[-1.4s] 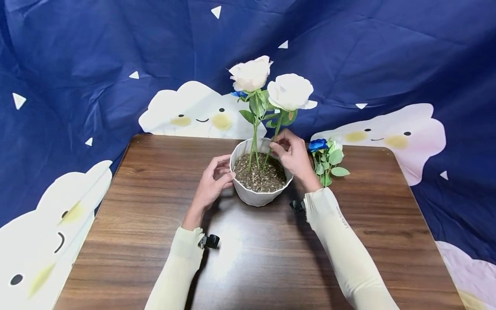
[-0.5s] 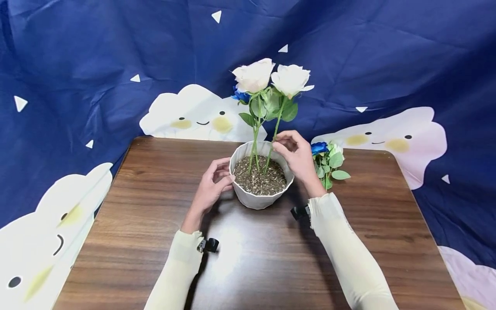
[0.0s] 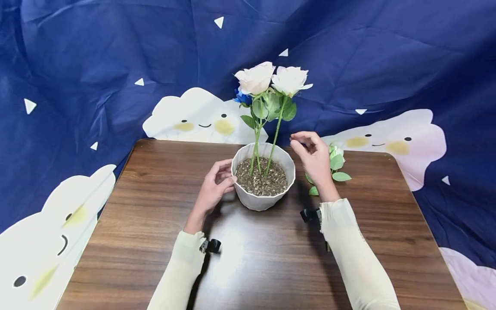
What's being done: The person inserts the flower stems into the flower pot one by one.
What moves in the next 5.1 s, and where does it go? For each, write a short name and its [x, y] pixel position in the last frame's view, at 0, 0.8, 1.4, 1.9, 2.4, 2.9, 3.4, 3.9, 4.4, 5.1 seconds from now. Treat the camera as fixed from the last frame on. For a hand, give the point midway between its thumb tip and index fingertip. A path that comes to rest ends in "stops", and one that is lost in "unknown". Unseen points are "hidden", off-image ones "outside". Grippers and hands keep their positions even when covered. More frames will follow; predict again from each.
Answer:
green-white rose: [336, 156] [336, 156] [336, 156] [336, 156] [336, 158] [336, 157] [351, 144] [381, 130] [405, 105] [399, 102]
blue rose: [318, 152] [318, 152] [318, 152] [318, 152] [318, 152] [318, 152] [324, 143] [327, 152] [326, 164] [309, 189]
right hand: [299, 140] [322, 142] [342, 152] [343, 165] [334, 179] [335, 180] [346, 168] [362, 158] [375, 149] [383, 138]

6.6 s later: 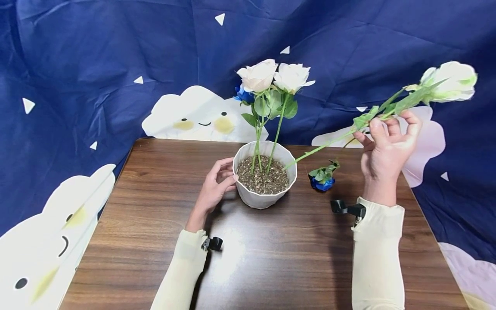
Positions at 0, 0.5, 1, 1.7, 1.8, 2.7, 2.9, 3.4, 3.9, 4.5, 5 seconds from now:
green-white rose: [447, 84] [408, 75] [373, 78] [337, 79] [334, 80] [313, 80] [296, 84] [287, 91] [282, 94] [278, 95] [285, 90]
right hand: [389, 115] [355, 115] [329, 119] [305, 124] [302, 125] [287, 130] [279, 133] [274, 138] [271, 142] [267, 145] [274, 139]

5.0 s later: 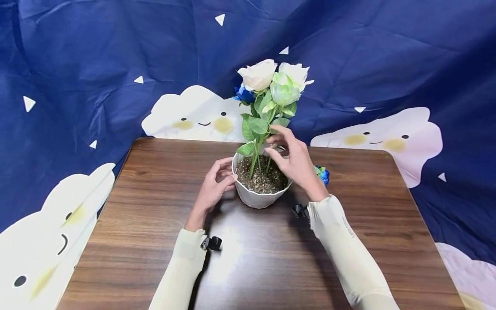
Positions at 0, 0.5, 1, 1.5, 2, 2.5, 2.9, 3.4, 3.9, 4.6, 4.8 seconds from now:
blue rose: [322, 176] [322, 176] [318, 168] [314, 163] [319, 158] [344, 143] [356, 137] [364, 130] [378, 111] [346, 95] [333, 95]
right hand: [273, 139] [294, 146] [311, 154] [307, 158] [316, 158] [324, 156] [333, 151] [334, 145] [328, 139] [309, 136] [303, 139]

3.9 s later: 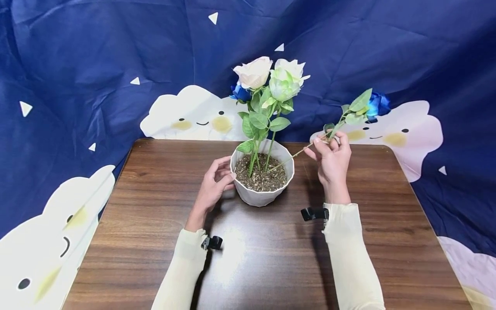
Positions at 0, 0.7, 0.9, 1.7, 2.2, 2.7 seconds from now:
blue rose: [373, 106] [341, 90] [329, 91] [299, 106] [280, 116] [270, 120]
right hand: [326, 135] [307, 132] [301, 136] [284, 148] [277, 152] [277, 153]

